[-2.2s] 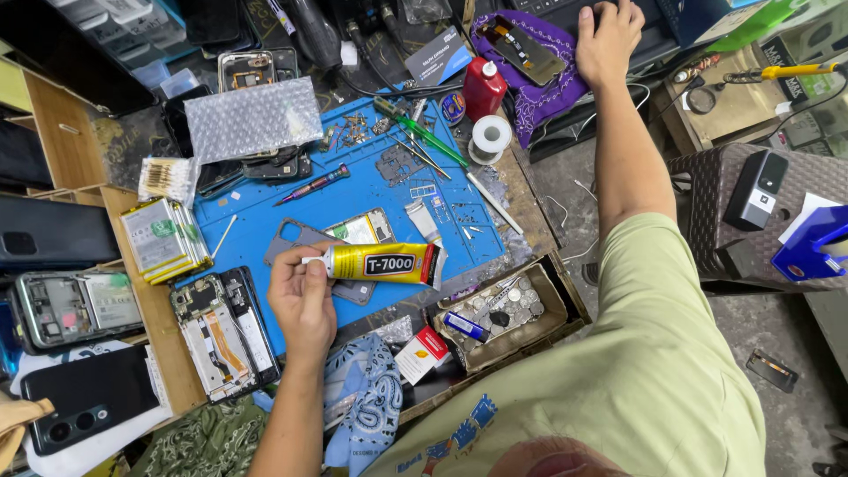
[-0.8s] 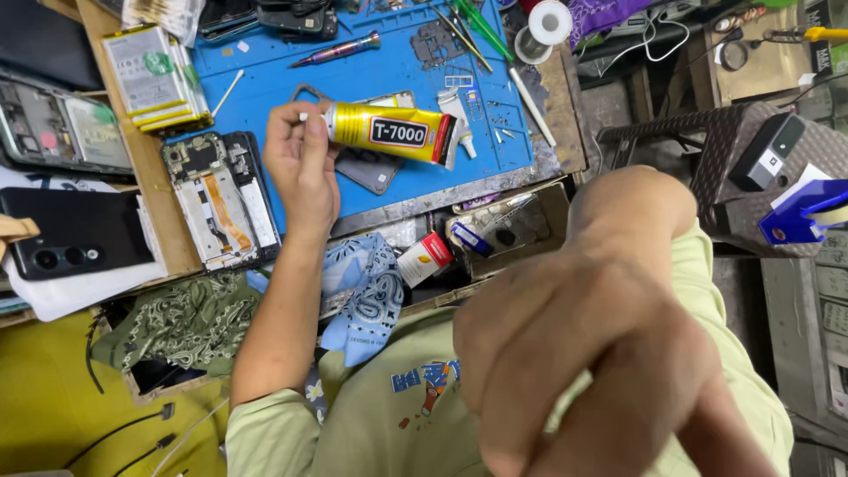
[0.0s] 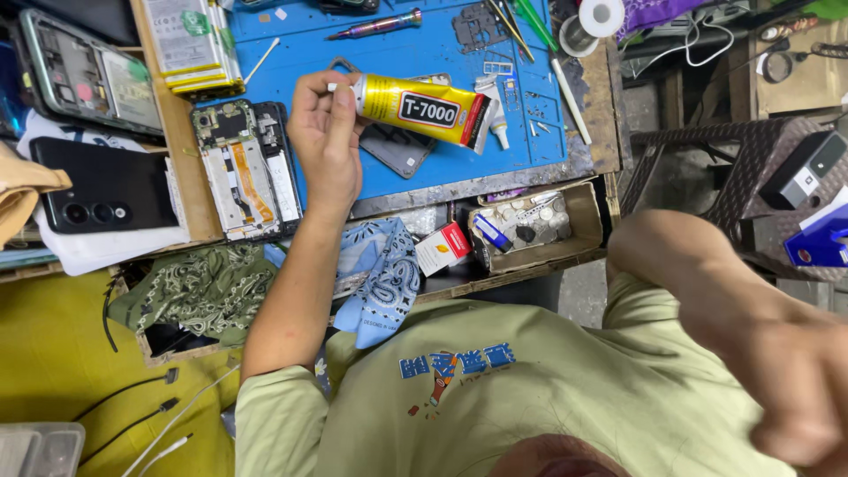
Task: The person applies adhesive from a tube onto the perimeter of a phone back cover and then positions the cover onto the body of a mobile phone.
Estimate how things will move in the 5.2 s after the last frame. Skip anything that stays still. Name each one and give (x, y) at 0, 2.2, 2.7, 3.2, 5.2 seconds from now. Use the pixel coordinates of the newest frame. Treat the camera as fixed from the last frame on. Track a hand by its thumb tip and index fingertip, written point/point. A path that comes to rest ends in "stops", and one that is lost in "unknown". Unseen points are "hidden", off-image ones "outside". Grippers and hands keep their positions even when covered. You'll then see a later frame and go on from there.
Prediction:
yellow T-7000 adhesive tube: (419, 109) (425, 96) (422, 99) (414, 86) (458, 105)
left hand: (340, 89)/(341, 80) (348, 73)/(346, 64) (346, 76)/(346, 66) (328, 79)/(329, 68) (282, 191)/(282, 198)

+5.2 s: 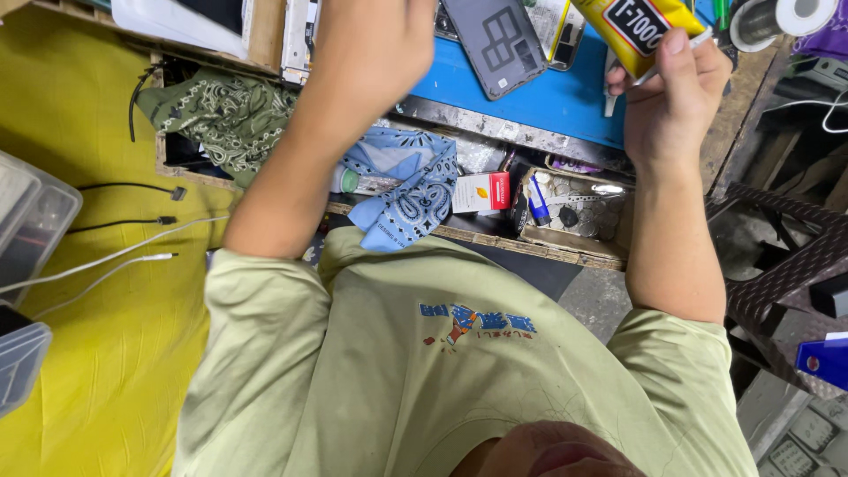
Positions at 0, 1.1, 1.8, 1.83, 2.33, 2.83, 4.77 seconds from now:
yellow T-7000 adhesive tube: (636, 23) (651, 41) (565, 88) (565, 88) (565, 89) (555, 99) (632, 56)
green paisley bandana: (223, 117) (345, 204) (394, 162) (394, 162) (361, 162) (355, 160) (444, 170)
left hand: (410, 13)/(402, 25) (345, 170)/(343, 173) (456, 91)/(464, 94) (456, 91)/(467, 94) (469, 98)/(478, 89) (466, 115)/(475, 101) (490, 126)/(492, 119)
right hand: (678, 40)/(643, 35) (734, 44)/(678, 29) (596, 70)/(570, 67) (593, 68)/(567, 66) (595, 75)/(576, 69) (551, 80)/(544, 55) (682, 45)/(648, 59)

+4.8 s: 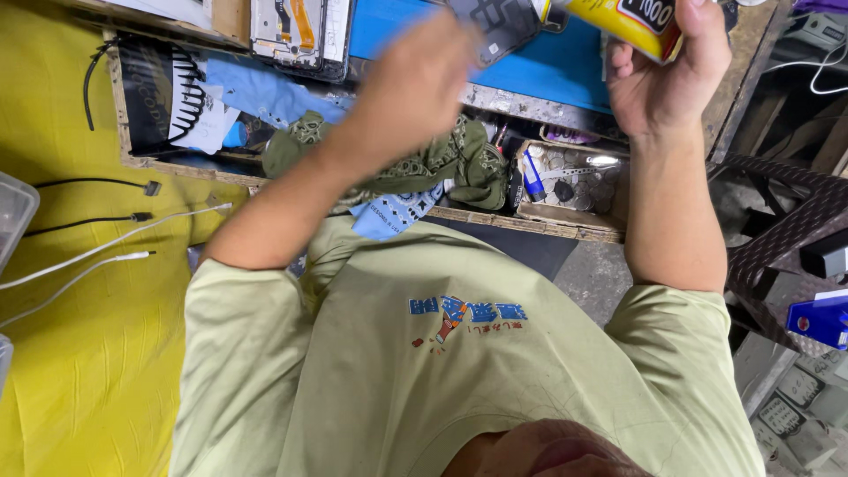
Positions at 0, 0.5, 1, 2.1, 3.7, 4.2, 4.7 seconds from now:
yellow T-7000 adhesive tube: (636, 16) (653, 19) (699, 9) (699, 14) (534, 87) (623, 15) outside
gray phone back cover: (498, 21) (498, 21) hidden (495, 43) hidden (482, 2) outside
right hand: (693, 3)/(654, 19) outside/(678, 13) outside (757, 5)/(701, 6) (550, 93)/(555, 57) (644, 35)/outside outside

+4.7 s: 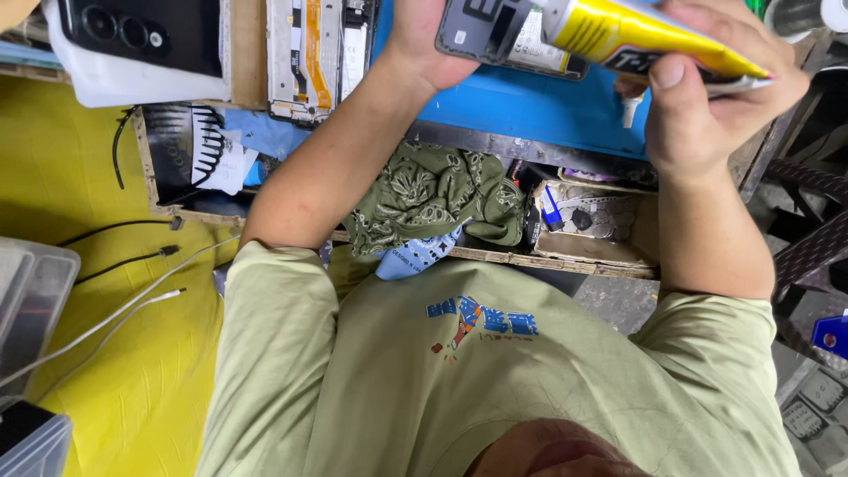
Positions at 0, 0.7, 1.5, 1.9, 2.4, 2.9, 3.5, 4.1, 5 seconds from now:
yellow T-7000 adhesive tube: (643, 44) (547, 104) (544, 104) (546, 104) (542, 102) (539, 106) (545, 101) (553, 88) (553, 84)
gray phone back cover: (478, 46) (480, 23) (487, 32) (490, 35) (494, 34) (497, 31) (498, 31) (505, 25) (508, 26)
right hand: (675, 54)/(674, 12) (570, 115)/(576, 82) (561, 114)/(570, 80) (564, 114)/(571, 83) (562, 110)/(571, 88) (564, 109)/(564, 85) (564, 107)/(569, 83) (573, 102)/(580, 74) (576, 96)/(580, 72)

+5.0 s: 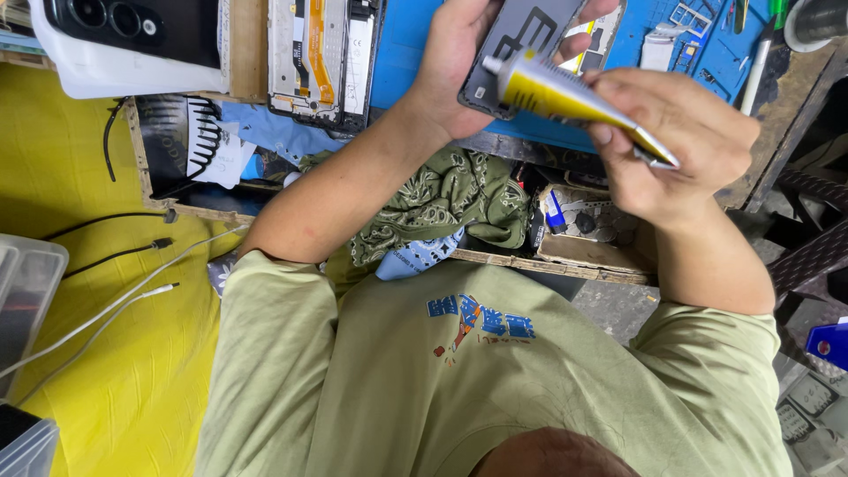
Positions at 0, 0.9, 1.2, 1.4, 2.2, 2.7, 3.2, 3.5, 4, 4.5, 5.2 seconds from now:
yellow T-7000 adhesive tube: (576, 99) (580, 96) (582, 94) (590, 89) (581, 99) (582, 99) (592, 91) (596, 87) (601, 81) stops
gray phone back cover: (527, 33) (530, 33) (531, 31) (533, 28) (537, 33) (538, 32) (547, 25) (550, 21) stops
right hand: (600, 112)/(606, 89) (600, 110)/(607, 86) (605, 109)/(608, 85) (612, 106)/(614, 79) (608, 110)/(613, 85) (612, 105)/(617, 79) (622, 99)/(630, 73) (621, 102)/(635, 72) (623, 99)/(634, 71) (626, 102)/(633, 72) (636, 95)/(642, 63)

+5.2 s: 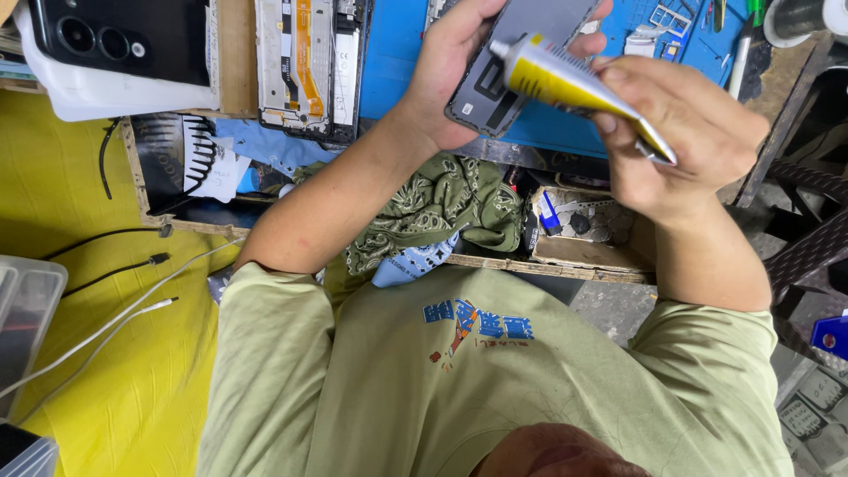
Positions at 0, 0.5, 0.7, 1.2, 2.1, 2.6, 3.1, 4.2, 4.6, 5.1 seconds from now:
yellow T-7000 adhesive tube: (580, 86) (588, 78) (590, 82) (596, 75) (608, 62) (626, 64) (603, 71) (631, 51) (642, 45) (641, 46)
gray phone back cover: (530, 28) (516, 50) (514, 51) (512, 53) (512, 61) (513, 59) (511, 63) (518, 61) stops
left hand: outside outside outside/(576, 6) outside/(576, 8) outside/(575, 9) outside/(565, 8) outside/(568, 7) outside/(572, 8) stops
right hand: (612, 99)/(616, 67) (620, 90)/(626, 59) (624, 90)/(630, 59) (625, 89)/(634, 53) (625, 89)/(634, 51) (645, 89)/(658, 46) (632, 91)/(640, 52) (647, 77)/(658, 38) (656, 78)/(659, 39) (654, 77)/(662, 32)

